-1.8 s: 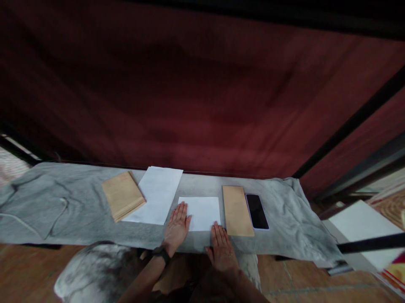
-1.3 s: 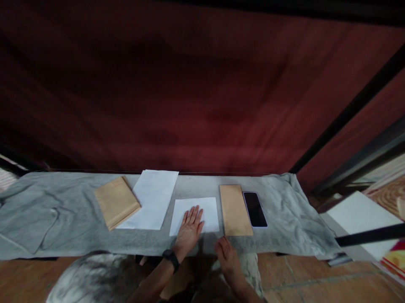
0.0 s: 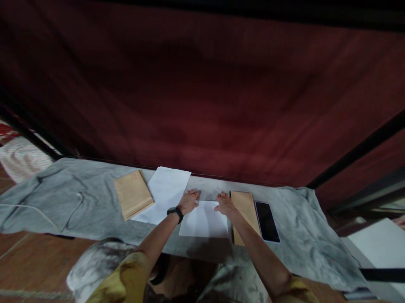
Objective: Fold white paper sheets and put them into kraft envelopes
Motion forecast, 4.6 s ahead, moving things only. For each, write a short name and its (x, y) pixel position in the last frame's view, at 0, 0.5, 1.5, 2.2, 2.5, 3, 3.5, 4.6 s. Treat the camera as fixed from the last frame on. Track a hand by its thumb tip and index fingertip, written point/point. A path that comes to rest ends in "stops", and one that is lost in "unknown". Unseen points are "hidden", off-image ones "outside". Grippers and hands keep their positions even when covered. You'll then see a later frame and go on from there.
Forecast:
folded white paper sheet: (206, 218) (208, 192) (204, 218) (205, 218) (204, 218) (205, 219) stops
left hand: (196, 205)/(198, 200) (196, 184)/(200, 177) (202, 225)/(205, 212) (197, 220)/(197, 207) (202, 219)/(199, 206) (197, 219)/(193, 206) (192, 222)/(189, 208) (189, 240)/(198, 235)
right hand: (217, 211)/(215, 202) (221, 187)/(218, 187) (214, 223)/(210, 213) (203, 216)/(205, 204) (212, 216)/(217, 203) (212, 215)/(218, 204) (205, 206)/(204, 201) (224, 239)/(210, 228)

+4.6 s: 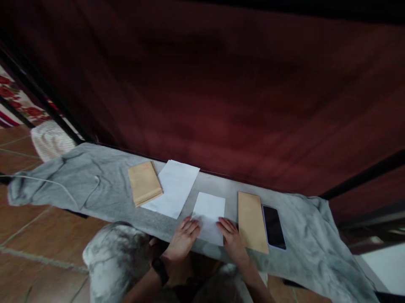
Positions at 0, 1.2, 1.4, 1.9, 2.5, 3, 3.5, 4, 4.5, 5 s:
left hand: (194, 234)/(203, 230) (191, 242)/(197, 224) (189, 229)/(196, 218) (193, 219)/(193, 221) (194, 215)/(194, 217) (213, 221)/(213, 209) (208, 219)/(213, 206) (206, 214)/(204, 202) (207, 216)/(205, 203) (203, 223)/(208, 213)
right hand: (228, 237)/(215, 225) (222, 247)/(212, 230) (223, 244)/(214, 231) (224, 225)/(223, 219) (223, 219)/(225, 213) (224, 220)/(225, 213) (211, 218)/(215, 206) (216, 218)/(222, 205) (215, 218)/(221, 205) (214, 227)/(222, 213)

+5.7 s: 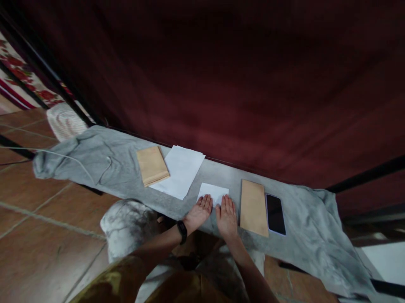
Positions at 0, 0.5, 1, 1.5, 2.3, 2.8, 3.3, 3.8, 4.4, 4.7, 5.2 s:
left hand: (205, 209)/(213, 202) (207, 210)/(215, 204) (214, 197)/(216, 189) (211, 190)/(214, 185) (203, 205)/(210, 203) (205, 210)/(213, 204) (214, 203)/(214, 191) (212, 201)/(207, 188) (212, 201)/(205, 188) (208, 200)/(204, 188) (217, 203)/(215, 192)
right hand: (217, 208)/(222, 197) (219, 205)/(222, 194) (221, 203)/(222, 193) (225, 193)/(225, 188) (229, 208)/(224, 206) (220, 204)/(217, 196) (217, 204)/(221, 192) (218, 204)/(228, 194) (217, 205)/(222, 195) (217, 208)/(225, 198) (220, 211)/(224, 199)

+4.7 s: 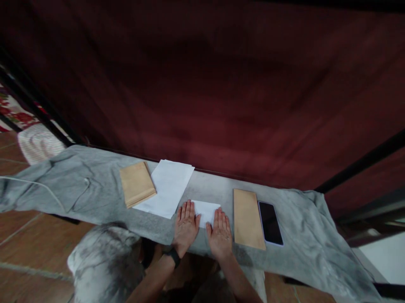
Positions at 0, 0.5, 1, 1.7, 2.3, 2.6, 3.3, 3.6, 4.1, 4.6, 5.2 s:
folded white paper sheet: (204, 215) (205, 213) (204, 214) (202, 192) (204, 212) stops
left hand: (200, 216)/(195, 202) (209, 218)/(206, 205) (207, 218)/(203, 204) (201, 233)/(211, 220) (208, 226)/(210, 212) (207, 221)/(210, 206) (203, 216)/(200, 203) (204, 215)/(201, 202) (221, 220)/(225, 210) (220, 222)/(224, 211) (215, 216)/(217, 204)
right hand: (209, 224)/(217, 211) (213, 226)/(216, 212) (216, 209)/(215, 201) (216, 205)/(210, 204) (218, 226)/(211, 220) (211, 217)/(212, 206) (209, 225)/(218, 211) (208, 238)/(217, 222) (209, 238)/(216, 224) (209, 238)/(214, 225) (208, 237)/(214, 222)

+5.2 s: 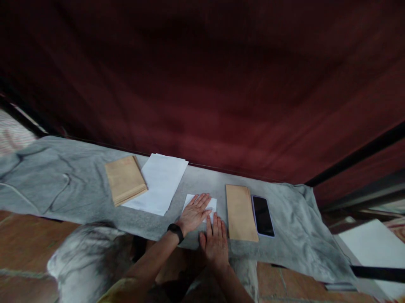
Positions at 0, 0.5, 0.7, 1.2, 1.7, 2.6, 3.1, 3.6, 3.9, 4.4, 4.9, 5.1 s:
left hand: (210, 212)/(212, 200) (198, 211)/(196, 196) (197, 211)/(196, 196) (195, 212)/(192, 197) (204, 219)/(207, 208) (210, 221)/(215, 210) (203, 213)/(204, 199) (199, 213)/(199, 198) (209, 216)/(210, 202) (205, 205)/(208, 197) (203, 201)/(203, 199) (204, 196)/(204, 196)
right hand: (202, 233)/(208, 218) (203, 226)/(208, 212) (202, 214)/(206, 203) (204, 214)/(211, 201) (205, 234)/(206, 220) (204, 237)/(206, 222) (204, 236)/(207, 221) (206, 219)/(212, 205) (206, 236)/(208, 221) (206, 236)/(209, 221) (206, 237)/(210, 222) (210, 236)/(211, 221)

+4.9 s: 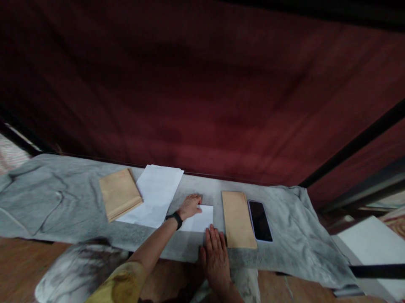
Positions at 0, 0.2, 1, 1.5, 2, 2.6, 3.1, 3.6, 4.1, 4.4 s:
left hand: (200, 210)/(200, 207) (200, 204)/(200, 205) (198, 236)/(200, 232) (202, 227)/(201, 212) (198, 227)/(200, 213) (191, 223)/(189, 208) (188, 222)/(183, 208) (188, 221)/(183, 207) (206, 225)/(207, 212) (198, 216)/(200, 207)
right hand: (204, 248)/(207, 231) (208, 246)/(208, 230) (203, 236)/(204, 222) (205, 237)/(205, 222) (197, 230)/(201, 215) (199, 228)/(207, 213) (201, 229)/(212, 214) (199, 241)/(208, 224) stops

